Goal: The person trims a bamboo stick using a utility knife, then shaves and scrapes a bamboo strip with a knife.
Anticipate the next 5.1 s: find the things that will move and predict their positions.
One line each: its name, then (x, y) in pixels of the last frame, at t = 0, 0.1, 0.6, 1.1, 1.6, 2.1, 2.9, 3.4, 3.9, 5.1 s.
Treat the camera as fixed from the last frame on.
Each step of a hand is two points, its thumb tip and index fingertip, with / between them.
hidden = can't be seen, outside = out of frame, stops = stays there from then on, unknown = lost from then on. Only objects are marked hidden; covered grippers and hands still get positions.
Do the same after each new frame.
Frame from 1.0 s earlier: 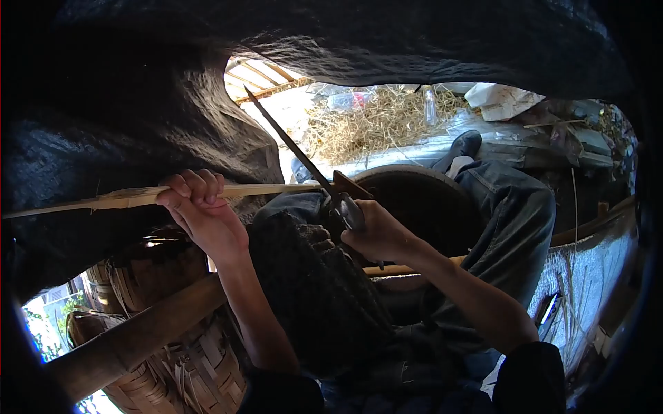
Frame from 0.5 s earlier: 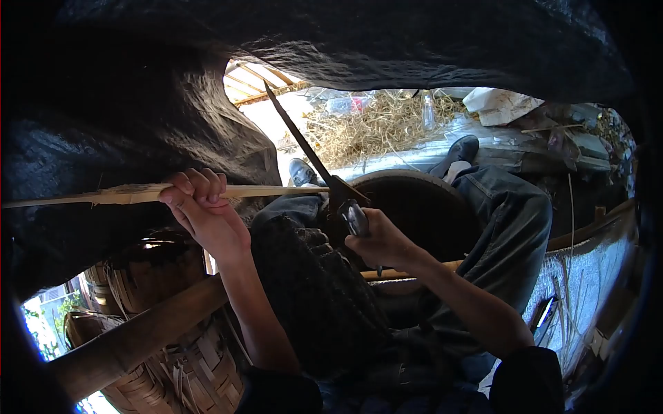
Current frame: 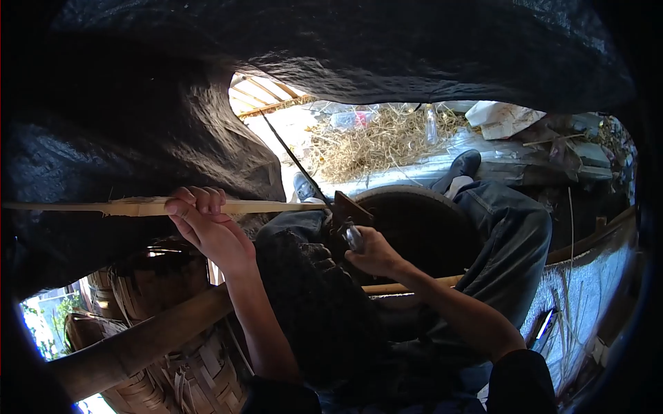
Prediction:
long pale bamboo strip: (181, 207) (181, 207) (179, 217) (204, 233) (192, 225) (176, 242) (158, 224) (157, 228) stops
long-bladed knife: (320, 194) (321, 206) (345, 183) (360, 182) (345, 192) (392, 187) (312, 222) (297, 232) (324, 248) (321, 237)
left hand: (168, 205)/(194, 201) (176, 195)/(198, 194) (167, 212)/(176, 206) (196, 224)/(212, 217) (184, 220)/(213, 218) (149, 222)/(174, 251) (143, 179)/(152, 229) (154, 178)/(164, 234) (149, 189)/(161, 241) (147, 185)/(158, 237)
right hand: (349, 252)/(350, 244) (343, 256)/(344, 247) (371, 235)/(372, 226) (385, 246)/(388, 240) (365, 241)/(368, 234) (410, 256)/(415, 252) (354, 305)/(357, 285) (334, 309)/(338, 297) (341, 299)/(343, 295) (352, 298)/(351, 291)

